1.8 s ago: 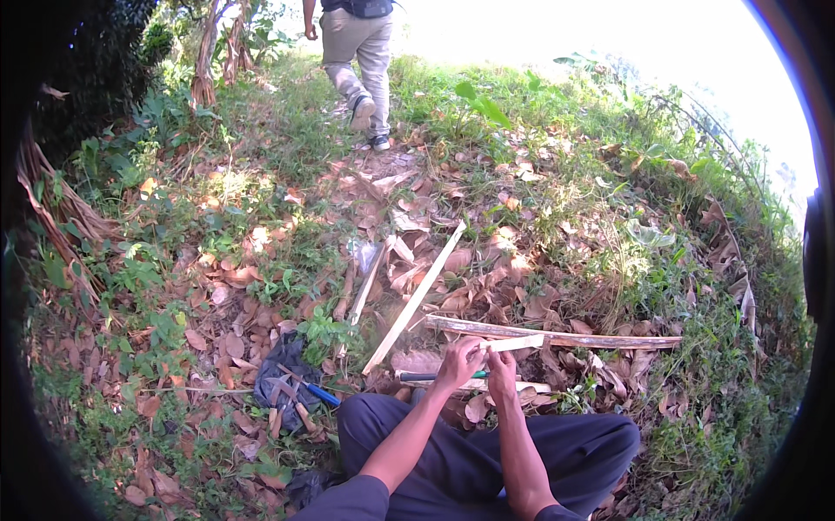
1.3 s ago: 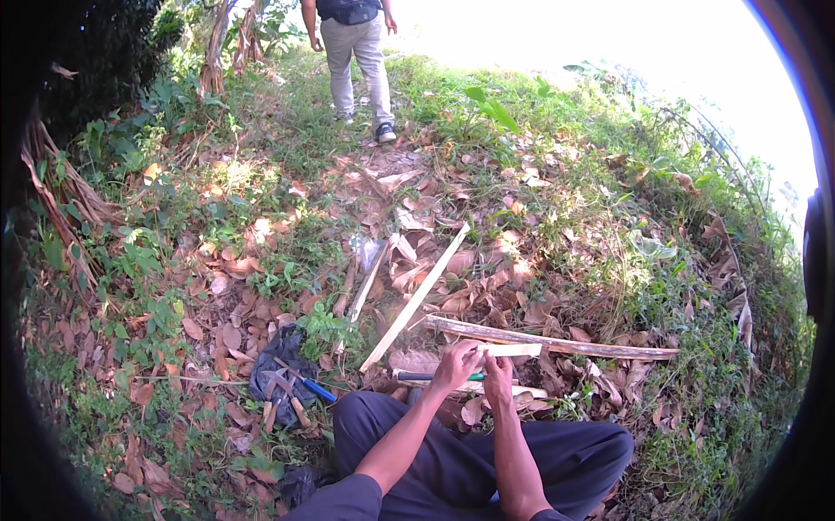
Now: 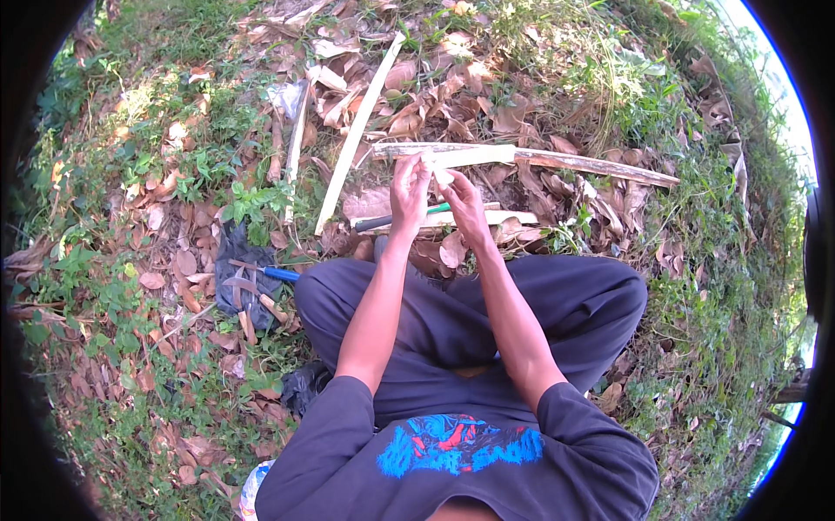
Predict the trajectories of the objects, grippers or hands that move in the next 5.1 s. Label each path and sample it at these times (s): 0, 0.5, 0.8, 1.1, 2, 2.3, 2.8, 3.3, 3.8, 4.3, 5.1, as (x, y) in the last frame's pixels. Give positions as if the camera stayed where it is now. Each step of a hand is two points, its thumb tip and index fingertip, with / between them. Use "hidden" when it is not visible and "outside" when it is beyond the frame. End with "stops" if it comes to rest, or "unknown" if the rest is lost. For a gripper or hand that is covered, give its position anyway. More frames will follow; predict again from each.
green-handled claw hammer: (434, 210) (434, 210) (434, 210) (434, 210) (434, 210) (434, 210) (434, 210) (434, 210) (438, 210) (494, 220) (464, 193)
short flat wooden slat: (470, 156) (478, 170) (477, 170) (480, 170) (470, 159) (473, 162) (476, 161) (483, 173) (468, 150) (467, 142) (473, 138)
left hand: (426, 166)/(425, 154) (437, 171)/(436, 160) (434, 173)/(435, 163) (439, 173)/(437, 163) (428, 170)/(430, 160) (436, 174)/(436, 166) (437, 177)/(435, 164) (449, 181)/(449, 173) (434, 167)/(431, 156) (432, 153)/(431, 146) (435, 154)/(434, 149)
right hand: (440, 185)/(438, 173) (440, 184)/(438, 175) (440, 184)/(437, 177) (460, 174)/(453, 170) (447, 168)/(444, 166) (450, 172)/(447, 169) (453, 169)/(451, 164) (421, 234)/(427, 230) (401, 209)/(407, 201) (489, 257)/(494, 246) (477, 222)/(485, 211)

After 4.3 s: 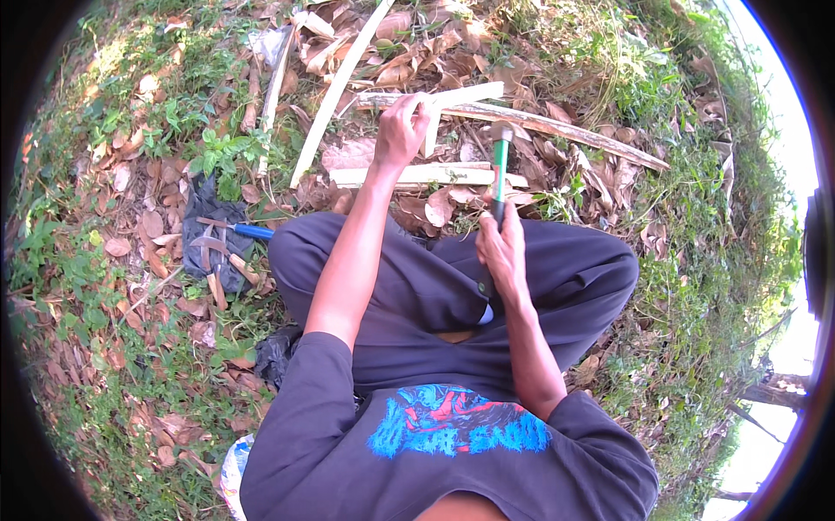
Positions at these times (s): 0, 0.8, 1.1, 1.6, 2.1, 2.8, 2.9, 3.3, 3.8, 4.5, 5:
green-handled claw hammer: (500, 176) (473, 144) (481, 142) (472, 145) (510, 136) (485, 148) (490, 145) (503, 148) (505, 145) (490, 148) (505, 148)
short flat wooden slat: (465, 95) (476, 92) (464, 98) (476, 99) (471, 101) (482, 101) (468, 106) (470, 103) (469, 107) (482, 102) (471, 108)
short wooden stick: (432, 133) (432, 130) (432, 129) (434, 131) (440, 125) (445, 124) stops
right hand: (481, 216)/(485, 206) (470, 178)/(480, 168) (476, 181)/(490, 163) (477, 170)/(487, 172) (493, 168)/(504, 165) (487, 172)/(497, 175) stops

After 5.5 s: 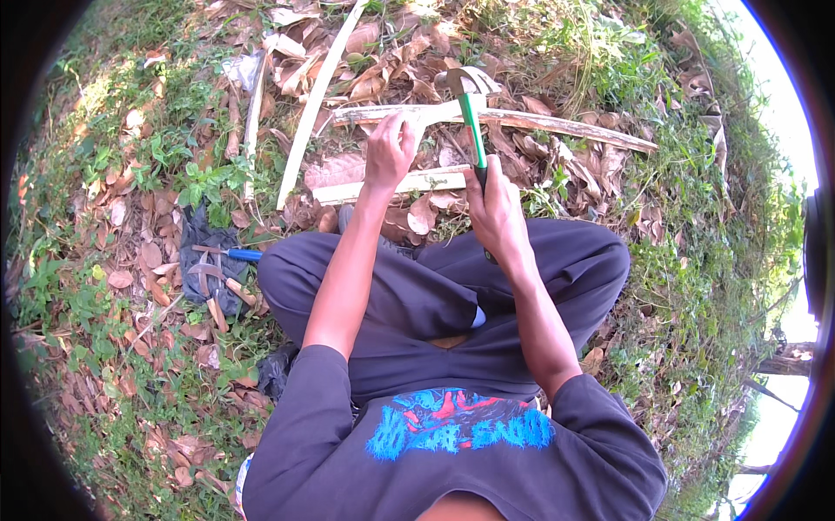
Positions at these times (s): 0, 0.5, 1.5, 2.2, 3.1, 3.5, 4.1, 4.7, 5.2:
green-handled claw hammer: (476, 143) (475, 152) (482, 152) (477, 138) (498, 116) (478, 111) (432, 119) (423, 122) (427, 126)
short flat wooden slat: (444, 112) (440, 115) (443, 158) (443, 158) (479, 153) (470, 144) (430, 129) hidden hidden
left hand: (406, 125)/(404, 116) (403, 127)/(399, 118) (406, 128)/(403, 124) (409, 132)/(404, 136) (423, 133)/(412, 131) (430, 139)/(412, 128) (428, 142)/(414, 122) (429, 142)/(420, 130) (430, 146)/(423, 131)
right hand: (466, 177)/(477, 179) (465, 186)/(475, 186) (463, 153)/(468, 154) (456, 150)/(472, 153) (472, 129)/(479, 128) (462, 137)/(469, 132) (440, 145)/(449, 129) (442, 131)/(434, 115) (445, 132)/(433, 116)

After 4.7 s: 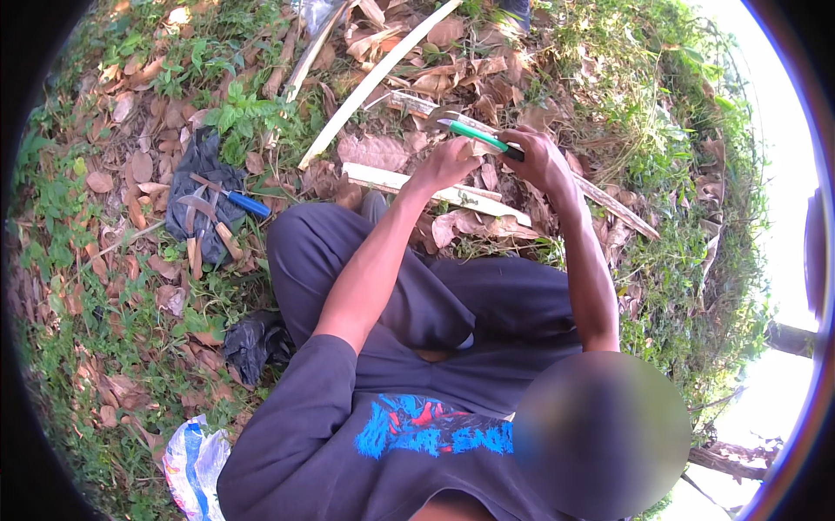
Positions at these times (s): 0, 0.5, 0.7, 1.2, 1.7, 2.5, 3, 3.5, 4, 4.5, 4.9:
green-handled claw hammer: (488, 139) (489, 145) (491, 147) (487, 147) (481, 148) (511, 142) (511, 135) (477, 159) (466, 150) stops
short flat wooden slat: hidden hidden hidden hidden hidden (491, 144) (487, 139) (463, 125) (450, 112) (456, 118) (457, 120)
short wooden stick: (470, 150) (476, 154) (476, 153) (461, 156) (452, 153) (463, 149) (464, 158) (456, 146) (441, 137) (447, 138) (449, 141)
left hand: (482, 159)/(474, 143) (482, 163)/(476, 146) (484, 163)/(483, 146) (481, 161)/(475, 136) (476, 155)/(472, 132) (476, 148)/(471, 136) (471, 147)/(462, 131) (452, 142)/(449, 128) (434, 125)/(431, 115) (441, 129)/(439, 120) (445, 130)/(443, 119)
right hand: (502, 155)/(500, 138) (504, 158)/(499, 138) (505, 159)/(498, 139) (501, 157)/(494, 139) (495, 157)/(489, 140) (516, 160)/(521, 147) (502, 152)/(517, 143) (455, 157)/(468, 144) (445, 153)/(456, 138) stops

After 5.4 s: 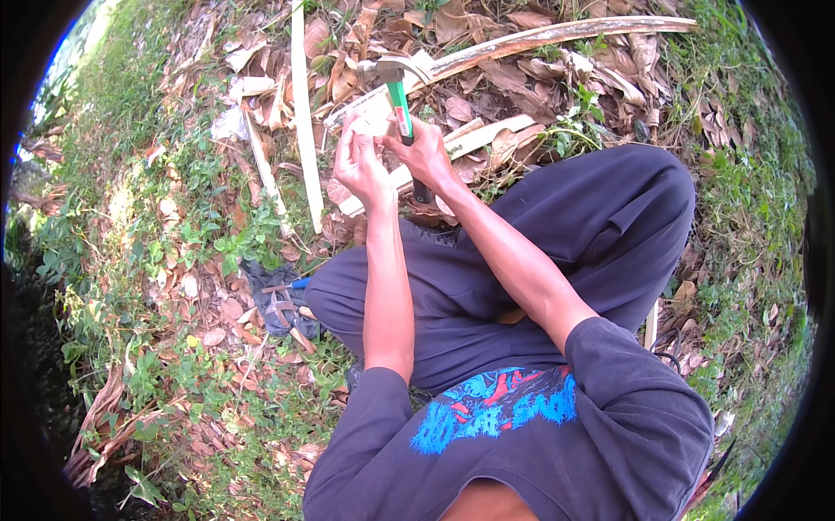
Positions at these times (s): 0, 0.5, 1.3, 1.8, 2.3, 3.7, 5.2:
green-handled claw hammer: (403, 121) (405, 123) (462, 114) (460, 129) (445, 114) (426, 127) (563, 211)
short flat wooden slat: (382, 100) (382, 102) (405, 99) (401, 83) (398, 86) (406, 75) (412, 85)
short wooden stick: (373, 132) (374, 134) (397, 137) stops
left hand: (361, 129)/(355, 119) (362, 129)/(357, 118) (383, 122)/(376, 116) (382, 118)/(376, 117) (382, 117)/(377, 116) (390, 114)/(382, 112) (385, 121)/(374, 109)
right hand: (386, 139)/(391, 128) (383, 139)/(392, 125) (443, 121)/(454, 116) (445, 146)/(464, 140) (438, 137)/(452, 122) (423, 146)/(445, 135) (553, 236)/(560, 237)

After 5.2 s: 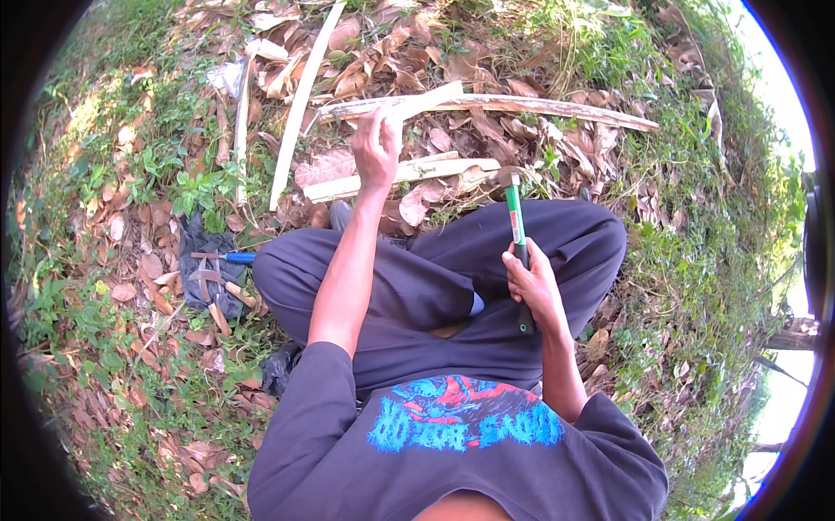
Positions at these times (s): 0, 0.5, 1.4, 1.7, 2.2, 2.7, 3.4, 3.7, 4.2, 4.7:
green-handled claw hammer: (518, 234) (511, 241) (496, 193) (451, 142) (464, 125) (444, 141) (455, 141) (455, 143) (454, 151) (450, 151)
right hand: (506, 253)/(511, 256) (499, 262)/(504, 267) (491, 222)/(496, 214) (450, 166)/(465, 167) (455, 150)/(470, 162) (448, 167)/(463, 173) (447, 175)/(459, 180) (444, 170)/(459, 180) (449, 179)/(462, 189) (445, 182)/(457, 189)

